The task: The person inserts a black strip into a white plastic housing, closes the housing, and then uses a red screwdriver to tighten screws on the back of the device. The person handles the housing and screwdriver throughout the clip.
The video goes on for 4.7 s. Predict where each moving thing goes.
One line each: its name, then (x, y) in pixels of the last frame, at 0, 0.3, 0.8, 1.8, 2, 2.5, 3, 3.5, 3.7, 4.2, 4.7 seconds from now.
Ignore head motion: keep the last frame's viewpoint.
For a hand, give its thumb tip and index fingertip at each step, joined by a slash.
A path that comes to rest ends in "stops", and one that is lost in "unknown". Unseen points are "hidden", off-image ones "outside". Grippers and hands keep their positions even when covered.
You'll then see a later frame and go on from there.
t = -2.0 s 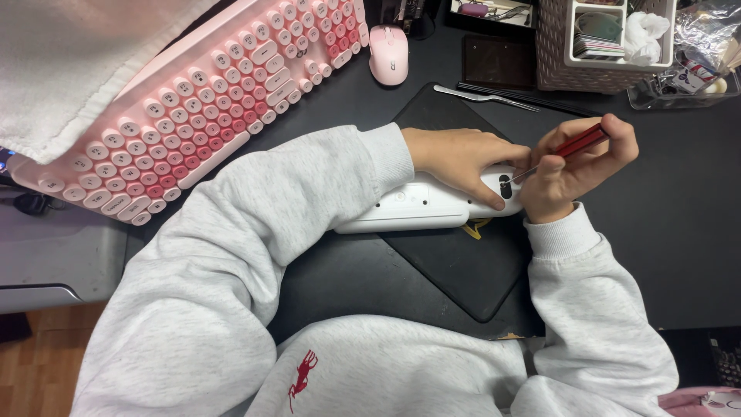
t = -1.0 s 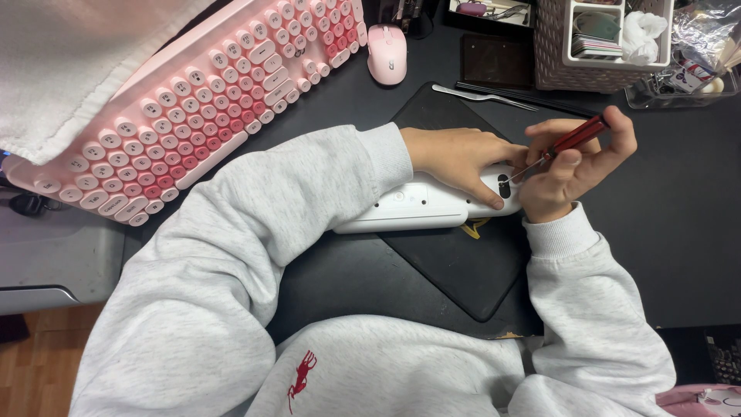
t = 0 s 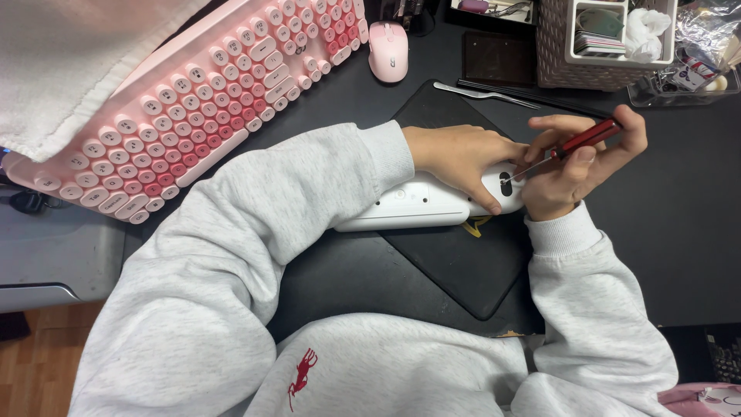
right hand: (592, 147)/(611, 111) (568, 139)/(615, 107) (573, 138)/(624, 104) (569, 134)/(633, 104) (586, 137)/(634, 102) (561, 138)/(615, 111) (581, 134)/(637, 99) (585, 138)/(625, 101) (565, 132)/(622, 106) (578, 130)/(636, 100) (593, 128)/(638, 93)

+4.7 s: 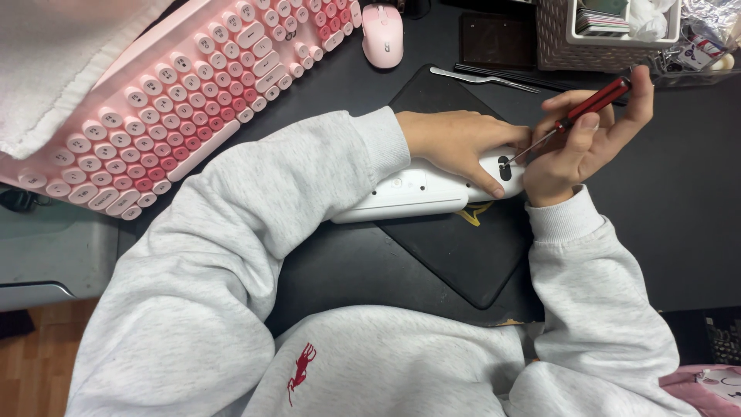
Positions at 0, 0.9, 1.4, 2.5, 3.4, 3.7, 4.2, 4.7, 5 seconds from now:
red screwdriver: (572, 118) (571, 117) (570, 107) (564, 106) (567, 107) (571, 106) (557, 100) (545, 115) (542, 114)
left hand: (498, 196)/(520, 159) (499, 198)/(515, 158) (506, 181)/(516, 155) (509, 169)/(514, 156) (497, 163)/(495, 158) (509, 147)/(503, 143) (521, 101)/(506, 104) (516, 102)/(508, 95) (515, 104)/(503, 97)
right hand: (595, 111)/(642, 72) (588, 107)/(629, 75) (574, 92)/(615, 64) (572, 80)/(604, 58) (582, 82)/(591, 62) (593, 80)/(611, 59) (541, 92)/(542, 86) (528, 94)/(521, 94) (520, 100)/(513, 97)

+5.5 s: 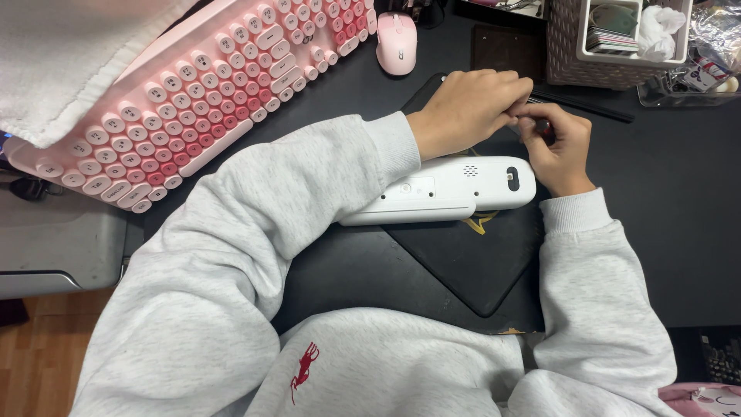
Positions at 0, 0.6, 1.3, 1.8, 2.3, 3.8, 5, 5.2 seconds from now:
red screwdriver: (544, 127) (553, 124) (508, 70) (496, 66) (495, 71) (493, 78) stops
left hand: (516, 118)/(509, 109) (517, 130)/(496, 125) (506, 147)/(469, 147) stops
right hand: (525, 116)/(517, 114) (537, 104)/(527, 101) (502, 69)/(500, 62) (490, 65)/(484, 63) (490, 70)/(481, 63) (482, 71)/(480, 69) (498, 79)/(482, 64) (497, 80)/(481, 64)

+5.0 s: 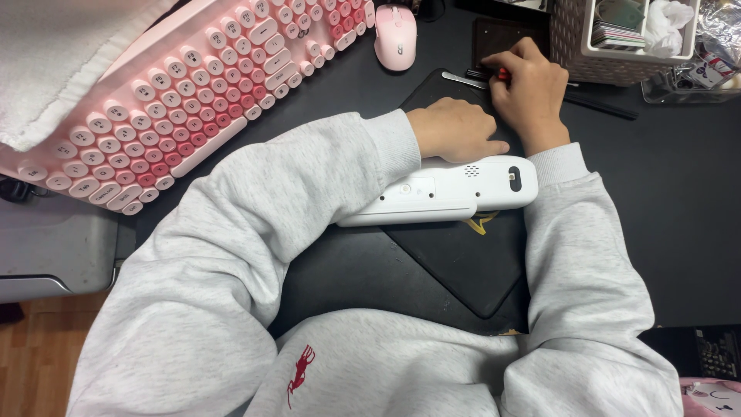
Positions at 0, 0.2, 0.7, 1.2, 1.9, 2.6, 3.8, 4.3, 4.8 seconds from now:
red screwdriver: (502, 74) (500, 75) (501, 75) (508, 73) (576, 62) (542, 122) (539, 129) (518, 135) (524, 140)
white plastic housing: (411, 193) (411, 193) (411, 193) (411, 193) (412, 190) (407, 177) (401, 159) (390, 152) (390, 153)
left hand: (509, 146)/(472, 147) (509, 146)/(470, 147) (509, 146)/(472, 148) (510, 147)/(473, 148) (495, 168)/(463, 159) (508, 161)/(484, 150) (443, 205)/(488, 137) (475, 178)/(477, 154) (478, 178)/(467, 165)
right hand: (502, 76)/(486, 60) (501, 77)/(484, 61) (500, 76)/(485, 60) (506, 68)/(492, 51) (604, 36)/(605, 9) (576, 99)/(557, 69) (569, 124)/(562, 92) (523, 137)/(542, 109) (516, 137)/(538, 119)

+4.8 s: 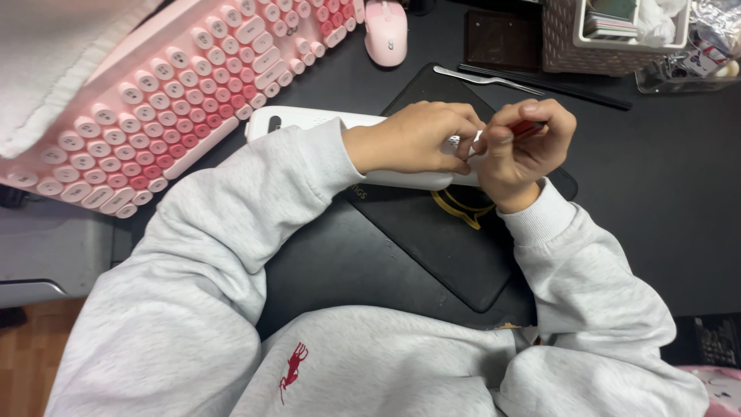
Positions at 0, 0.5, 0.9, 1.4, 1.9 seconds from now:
red screwdriver: (513, 132) (504, 138) (505, 136) (493, 129) (486, 130)
right hand: (505, 129)/(527, 111) (525, 141)/(528, 113) (511, 143)/(521, 114) (485, 139)/(496, 112) (464, 150)/(475, 121)

